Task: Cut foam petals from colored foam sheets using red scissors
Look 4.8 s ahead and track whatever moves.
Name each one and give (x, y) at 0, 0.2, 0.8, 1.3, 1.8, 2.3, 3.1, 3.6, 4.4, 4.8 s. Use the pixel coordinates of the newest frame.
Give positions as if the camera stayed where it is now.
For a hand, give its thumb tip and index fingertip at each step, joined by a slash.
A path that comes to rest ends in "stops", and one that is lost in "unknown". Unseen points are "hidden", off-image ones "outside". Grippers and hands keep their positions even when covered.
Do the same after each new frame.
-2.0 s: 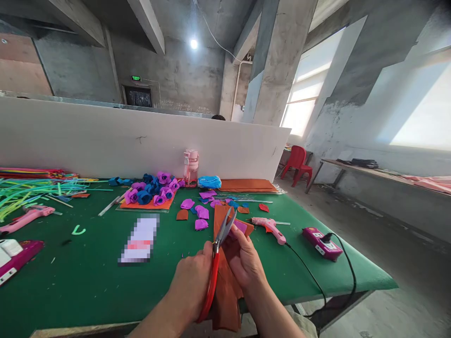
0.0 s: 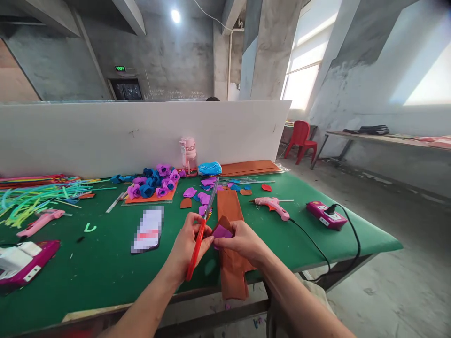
red-handled scissors: (202, 225) (203, 225) (192, 219) (217, 235) (219, 237) (220, 237) (220, 237) (220, 239) (218, 237) (217, 241)
purple petal with brown foam piece: (223, 231) (223, 232) (221, 221) (243, 202) (243, 203) (243, 204) (242, 204) (243, 203) (245, 202) (241, 206)
left hand: (217, 237)/(204, 226) (217, 236)/(205, 226) (207, 225)/(199, 212) (216, 241)/(219, 219) (207, 244)/(215, 222) (209, 243)/(217, 221) (214, 245)/(220, 227) (213, 250)/(222, 238) (215, 245)/(219, 224) (209, 250)/(218, 234)
right hand: (213, 242)/(217, 245) (213, 243)/(216, 245) (217, 221)/(217, 218) (239, 205)/(240, 205) (237, 208)/(239, 206) (237, 208)/(237, 207) (236, 208)/(237, 207) (237, 208)/(238, 205) (241, 205)/(242, 206) (235, 211)/(234, 208)

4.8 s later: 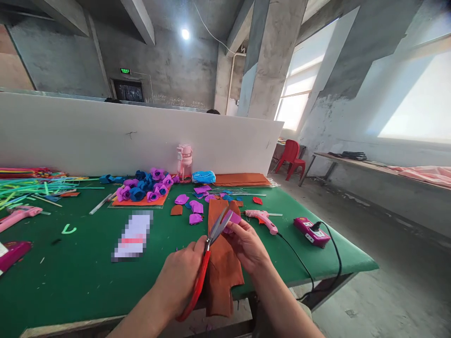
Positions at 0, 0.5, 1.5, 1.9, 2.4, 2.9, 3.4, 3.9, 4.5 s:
red-handled scissors: (206, 252) (206, 251) (208, 252) (209, 253) (210, 254) (207, 251) (206, 252) (185, 234) (171, 230)
purple petal with brown foam piece: (233, 217) (231, 219) (233, 219) (233, 219) (233, 222) (226, 228) (224, 229) (210, 250) (197, 235)
left hand: (197, 261)/(208, 244) (195, 263)/(207, 245) (197, 266)/(209, 253) (199, 269)/(210, 256) (206, 267)/(212, 263) (202, 266)/(209, 255) (209, 262)/(211, 263) (207, 249)/(201, 232) (194, 230)/(185, 220)
right hand: (227, 221)/(226, 218) (225, 223)/(223, 218) (227, 224)/(225, 219) (227, 224)/(225, 219) (230, 224)/(228, 221) (222, 231)/(220, 228) (220, 232)/(219, 229) (206, 262)/(206, 262) (225, 219)/(211, 237)

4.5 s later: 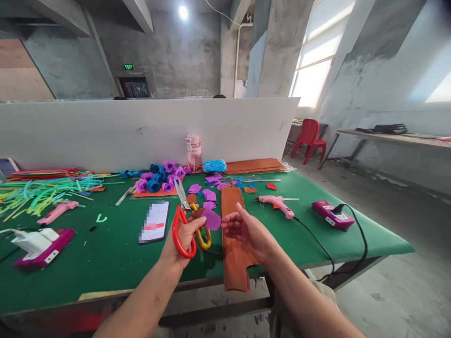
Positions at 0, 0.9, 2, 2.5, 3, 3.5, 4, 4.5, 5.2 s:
red-handled scissors: (186, 216) (211, 227) (219, 235) (219, 235) (219, 236) (220, 236) (220, 237) (195, 215) (198, 217)
purple petal with brown foam piece: (211, 220) (248, 205) (242, 210) (244, 211) (245, 211) (248, 210) (248, 210) (230, 219) (221, 227)
left hand: (207, 215)/(198, 207) (207, 237)/(215, 223) (206, 242)/(218, 230) (206, 241)/(218, 232) (206, 242)/(217, 236) (207, 243)/(218, 240) (216, 247)/(220, 245) (216, 218)/(208, 207) (216, 221)/(210, 211)
right hand: (236, 204)/(224, 221) (249, 201)/(251, 202) (242, 206)/(243, 209) (243, 207)/(243, 209) (244, 207)/(244, 208) (246, 206)/(248, 207) (247, 206)/(248, 208) (230, 215)/(233, 217) (220, 223)/(223, 225)

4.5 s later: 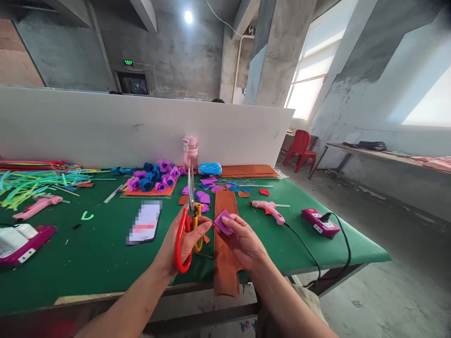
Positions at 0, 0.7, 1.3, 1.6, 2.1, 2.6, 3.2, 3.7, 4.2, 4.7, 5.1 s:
red-handled scissors: (190, 217) (192, 219) (195, 222) (196, 222) (206, 238) (206, 239) (207, 239) (207, 239) (191, 219) (193, 219) (189, 217)
purple petal with brown foam piece: (224, 223) (215, 229) (215, 232) (217, 232) (231, 222) (230, 223) (231, 223) (232, 223) (225, 229) (216, 233) (213, 223)
left hand: (211, 221)/(203, 209) (210, 224)/(204, 213) (212, 228)/(206, 216) (209, 226)/(206, 215) (193, 242)/(204, 237) (189, 242)/(205, 236) (188, 245)/(204, 240) (189, 247)/(206, 242) (207, 224)/(204, 214) (212, 231)/(207, 217) (209, 223)/(200, 211)
right hand: (224, 219)/(227, 221) (214, 225)/(217, 228) (216, 223)/(216, 224) (217, 222)/(217, 223) (231, 213)/(229, 216) (231, 215)/(231, 217) (232, 215)/(231, 217) (234, 215)/(232, 216) (226, 219)/(228, 224) (217, 222)/(217, 225) (216, 224)/(213, 224)

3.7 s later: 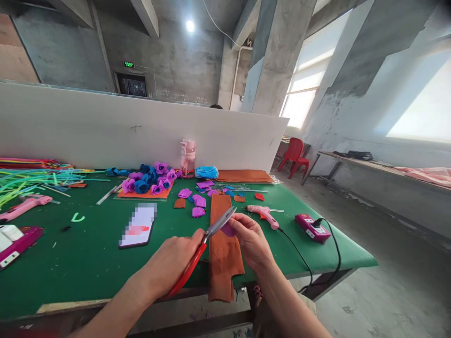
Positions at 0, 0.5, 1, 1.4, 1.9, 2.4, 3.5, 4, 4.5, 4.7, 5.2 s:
red-handled scissors: (203, 243) (188, 222) (190, 222) (186, 220) (189, 226) (195, 225) (202, 245) (201, 246) (201, 246) (202, 245) (190, 225)
purple petal with brown foam piece: (228, 227) (221, 233) (212, 237) (209, 227) (213, 223) (230, 219) (236, 219) (236, 219) (237, 219) (237, 218) (211, 245)
left hand: (185, 251)/(201, 246) (204, 227)/(201, 218) (209, 234)/(203, 221) (205, 227)/(196, 215) (212, 228)/(202, 218) (209, 237)/(208, 225) (183, 259)/(204, 247) (185, 257)/(203, 248) (186, 262)/(201, 255) (193, 259)/(203, 253) (210, 241)/(204, 221)
right hand: (230, 219)/(228, 220) (222, 223)/(224, 228) (213, 225)/(213, 229) (212, 227)/(210, 228) (214, 224)/(212, 222) (222, 221)/(222, 221) (225, 223)/(222, 222) (225, 223)/(222, 223) (225, 223)/(223, 222) (228, 222)/(226, 222) (201, 255)/(202, 258)

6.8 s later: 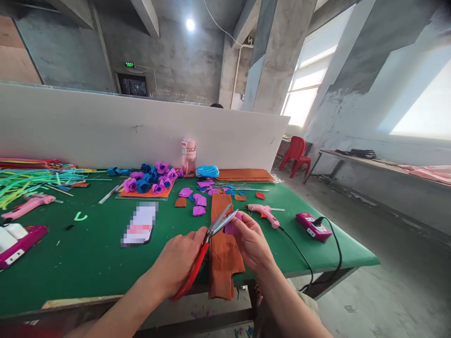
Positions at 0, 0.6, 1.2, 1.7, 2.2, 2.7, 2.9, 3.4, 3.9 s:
red-handled scissors: (206, 243) (208, 243) (208, 243) (197, 227) (201, 229) (200, 229) (194, 224) (193, 221) (203, 241)
purple petal with brown foam piece: (231, 223) (231, 224) (232, 224) (228, 230) (214, 240) (214, 242) (216, 237) (222, 228) (237, 221)
left hand: (191, 250)/(207, 235) (199, 249)/(209, 241) (195, 253)/(207, 246) (207, 239)/(206, 226) (205, 242)/(206, 223) (206, 243)/(206, 221) (209, 235)/(202, 218) (207, 228)/(203, 215) (197, 248)/(206, 240)
right hand: (231, 216)/(231, 219) (230, 217)/(230, 219) (231, 217)/(229, 219) (223, 223)/(224, 227) (207, 245)/(206, 248) (207, 246)/(207, 250) (207, 239)/(208, 241) (215, 225)/(215, 226) (229, 220)/(228, 221)

